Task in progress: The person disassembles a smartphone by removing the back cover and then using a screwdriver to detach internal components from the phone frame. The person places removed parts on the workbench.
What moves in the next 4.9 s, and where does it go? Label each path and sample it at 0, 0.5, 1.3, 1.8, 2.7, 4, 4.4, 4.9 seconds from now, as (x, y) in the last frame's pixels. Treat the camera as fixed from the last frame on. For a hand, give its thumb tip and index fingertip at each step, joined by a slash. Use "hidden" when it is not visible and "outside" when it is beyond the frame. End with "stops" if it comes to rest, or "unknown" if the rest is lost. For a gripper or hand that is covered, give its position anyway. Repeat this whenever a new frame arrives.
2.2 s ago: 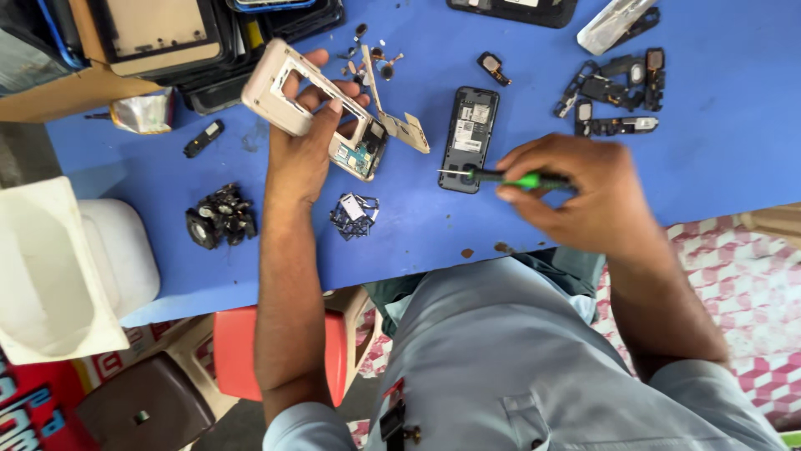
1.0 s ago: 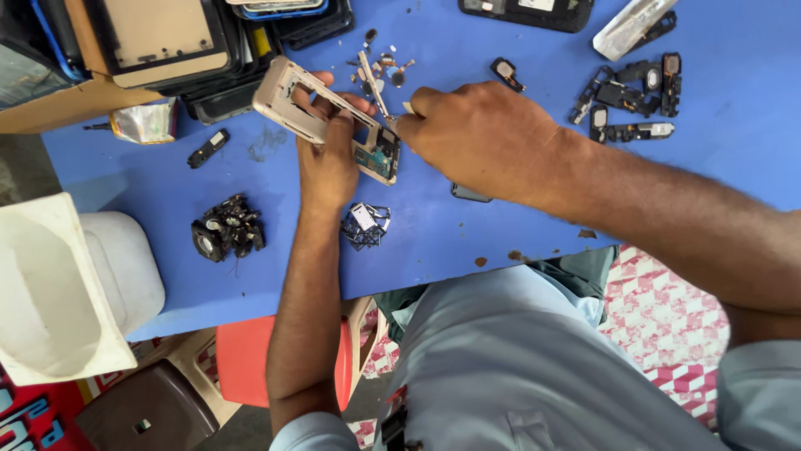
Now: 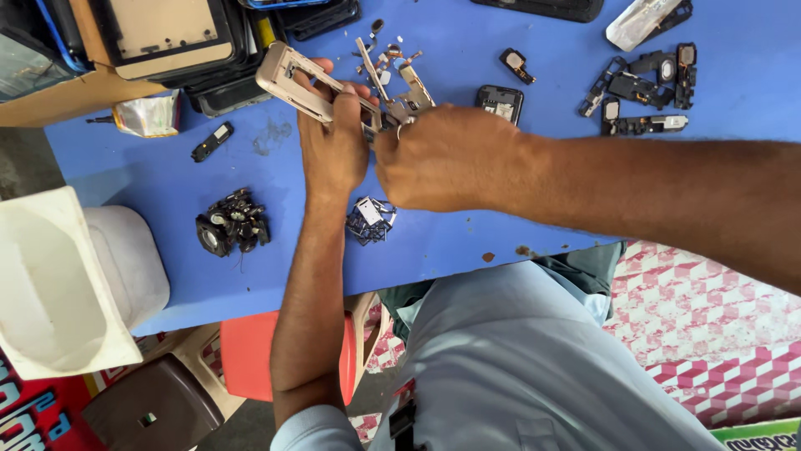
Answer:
gold smartphone frame: (323, 94) (328, 100) (333, 113) (325, 113) (318, 126) (338, 168) (360, 123) (370, 132)
green and black screwdriver: hidden (417, 138) (418, 143) (419, 147) (516, 165) (485, 188) (483, 151) (494, 141)
left hand: (345, 93)/(329, 60) (341, 86)/(323, 57) (349, 112)/(323, 66) (340, 106)/(308, 70) (307, 127)/(302, 36) (347, 170)/(324, 90) (375, 126)/(365, 52) (341, 127)/(376, 67)
right hand: (419, 164)/(418, 137) (439, 172)/(443, 162) (430, 145)/(420, 131) (434, 167)/(439, 167) (511, 172)/(522, 149) (431, 230)/(451, 172) (456, 161)/(466, 129) (473, 146)/(476, 130)

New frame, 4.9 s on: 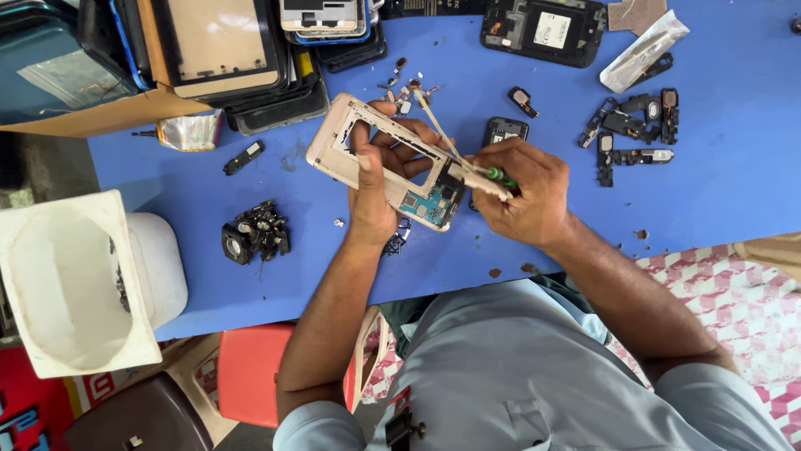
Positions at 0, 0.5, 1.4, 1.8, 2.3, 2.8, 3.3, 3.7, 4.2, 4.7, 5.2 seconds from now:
gold smartphone frame: (386, 162) (373, 162) (386, 167) (388, 160) (396, 163) (398, 169) (404, 178) (394, 163) (387, 150) (358, 145) (354, 149)
green and black screwdriver: (493, 174) (490, 178) (481, 142) (484, 143) (493, 158) (469, 180) (446, 192) (488, 152) (493, 121) (488, 169) (486, 172)
left hand: (363, 156)/(393, 107) (338, 165)/(387, 108) (367, 147)/(412, 117) (353, 130)/(413, 107) (351, 127)/(423, 114) (388, 137)/(439, 128) (397, 140)/(441, 134) (364, 117)/(422, 112) (342, 116)/(399, 111) (317, 127)/(345, 99) (336, 129)/(338, 93)
right hand: (475, 178)/(477, 163) (462, 181)/(468, 163) (470, 167)/(467, 173) (468, 166)/(466, 173) (464, 179)/(463, 183) (429, 213)/(447, 208) (427, 223)/(442, 206) (445, 183)/(453, 182) (446, 146)/(452, 116) (495, 182)/(484, 149) (480, 174)/(474, 150)

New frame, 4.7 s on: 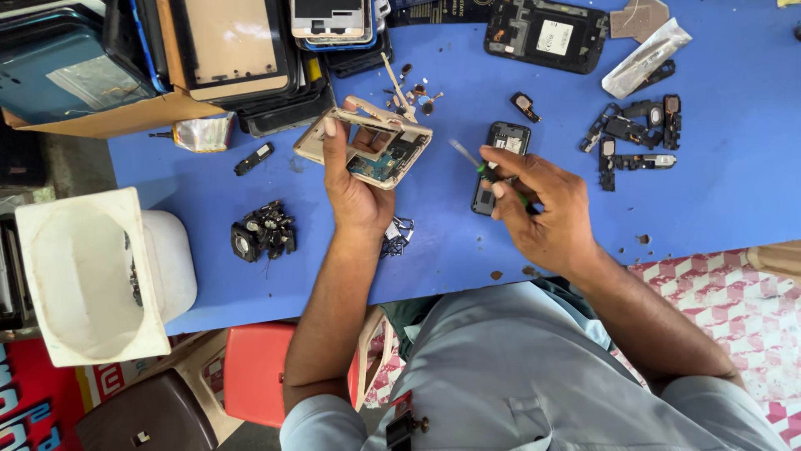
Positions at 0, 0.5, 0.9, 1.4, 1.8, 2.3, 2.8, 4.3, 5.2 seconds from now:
gold smartphone frame: (365, 148) (362, 152) (354, 154) (374, 162) (410, 166) (410, 166) (412, 172) (400, 179) (440, 170)
green and black screwdriver: (491, 172) (489, 174) (472, 161) (514, 177) (494, 181) (473, 161) (469, 153) hidden (480, 127)
left hand: (327, 130)/(353, 104) (344, 131)/(346, 98) (374, 158)/(358, 107) (426, 158)/(381, 126) (460, 171)/(419, 127) (470, 189)/(419, 128) (477, 207)/(421, 132) (464, 207)/(406, 139) (489, 220)/(431, 146)
right hand: (498, 185)/(487, 152) (483, 176)/(477, 153) (479, 177)/(472, 160) (520, 186)/(512, 162) (508, 201)/(504, 186) (474, 173)/(485, 158) (470, 168)/(487, 161) (450, 183)/(461, 170) (488, 145)/(493, 126)

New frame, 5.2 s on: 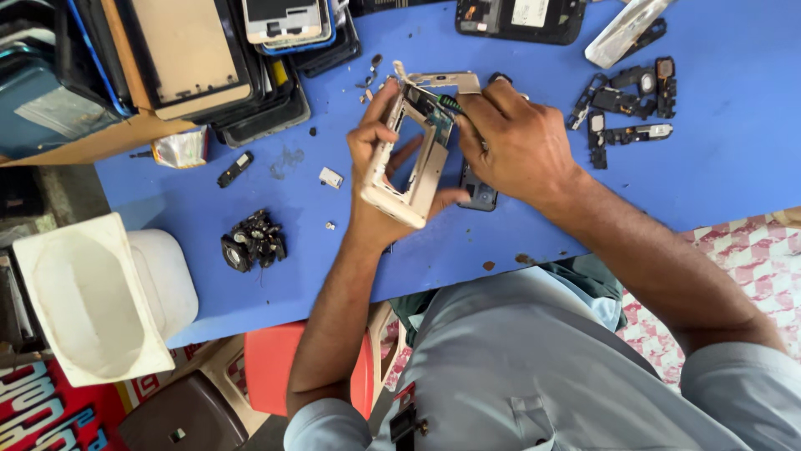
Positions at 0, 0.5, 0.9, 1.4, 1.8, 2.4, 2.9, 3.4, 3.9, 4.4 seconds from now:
gold smartphone frame: (411, 155) (442, 153) (439, 153) (429, 161) (429, 168) (431, 159) (431, 160) (417, 142) (396, 152) (412, 148)
green and black screwdriver: (451, 105) (457, 114) (437, 114) (474, 127) (485, 130) (429, 120) (460, 134) (441, 135) (466, 159) (451, 174)
left hand: (467, 203)/(398, 132) (421, 153)/(385, 71) (416, 116)/(427, 83) (408, 122)/(427, 101) (404, 121)/(431, 108) (406, 120)/(419, 100) (408, 114)/(425, 101) (387, 119)/(386, 68) (395, 174)/(385, 95) (409, 155)/(380, 74)
right hand: (461, 123)/(464, 103) (476, 128)/(468, 105) (462, 124)/(467, 111) (461, 127)/(461, 104) (467, 127)/(471, 111) (448, 126)/(459, 132) (448, 127)/(450, 110) (436, 139)/(445, 124) (467, 142)/(458, 122) (429, 151)/(431, 143)

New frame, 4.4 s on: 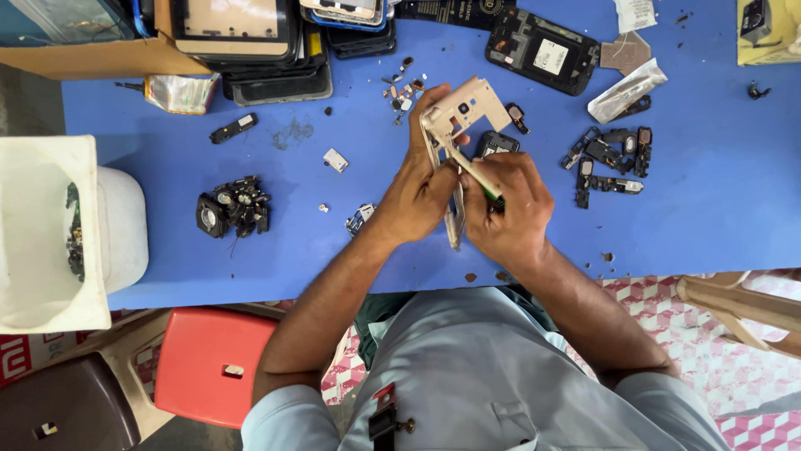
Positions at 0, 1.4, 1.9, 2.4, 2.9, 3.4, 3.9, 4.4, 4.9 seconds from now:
gold smartphone frame: (448, 165) (449, 168) (434, 176) (441, 176) (440, 173) (450, 166) (435, 164) (446, 170) (443, 146)
green and black screwdriver: (488, 194) (483, 124) (466, 121) (487, 130) (484, 134) (456, 133) (475, 154) (469, 169) (485, 174)
left hand: (443, 171)/(438, 94) (440, 127)/(461, 112) (436, 137)/(470, 122) (438, 131)/(469, 124) (434, 131)/(461, 125) (436, 132)/(427, 86) (404, 135)/(430, 81) (449, 162)/(431, 108) (463, 159)/(431, 116)
right hand: (470, 170)/(479, 163) (483, 125)/(481, 109) (471, 118)/(478, 116) (476, 134)/(487, 120) (482, 144)/(484, 122) (466, 152)/(467, 130) (478, 151)/(466, 142) (480, 175)/(477, 162) (497, 181)/(494, 173)

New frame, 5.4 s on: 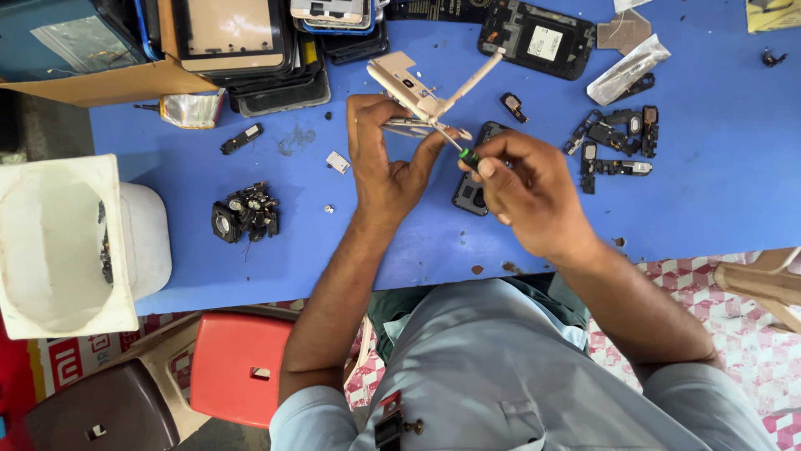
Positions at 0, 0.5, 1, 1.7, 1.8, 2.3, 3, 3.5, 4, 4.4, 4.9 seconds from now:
gold smartphone frame: (421, 123) (404, 122) (402, 121) (399, 118) (400, 119) (395, 122) (358, 166) (362, 174) (367, 179) (406, 196) (396, 201)
green and black screwdriver: (468, 157) (462, 159) (452, 153) (445, 161) (444, 159) (483, 159) (592, 390) (585, 252) (580, 162) (577, 110) (480, 110)
left hand: (456, 134)/(405, 108) (445, 123)/(396, 111) (440, 120)/(396, 112) (440, 121)/(399, 121) (440, 120)/(400, 120) (424, 120)/(356, 92) (310, 142)/(339, 58) (318, 150)/(345, 59) (325, 149)/(353, 60) (371, 157)/(400, 76) (359, 166)/(397, 84)
right hand: (484, 166)/(476, 168) (463, 169)/(464, 152) (452, 166)/(456, 135) (444, 169)/(444, 130) (444, 170)/(444, 131) (481, 169)/(477, 128) (571, 424)/(519, 232) outside/(545, 304) (592, 438)/(514, 276) (541, 119)/(577, 58) (472, 120)/(479, 70)

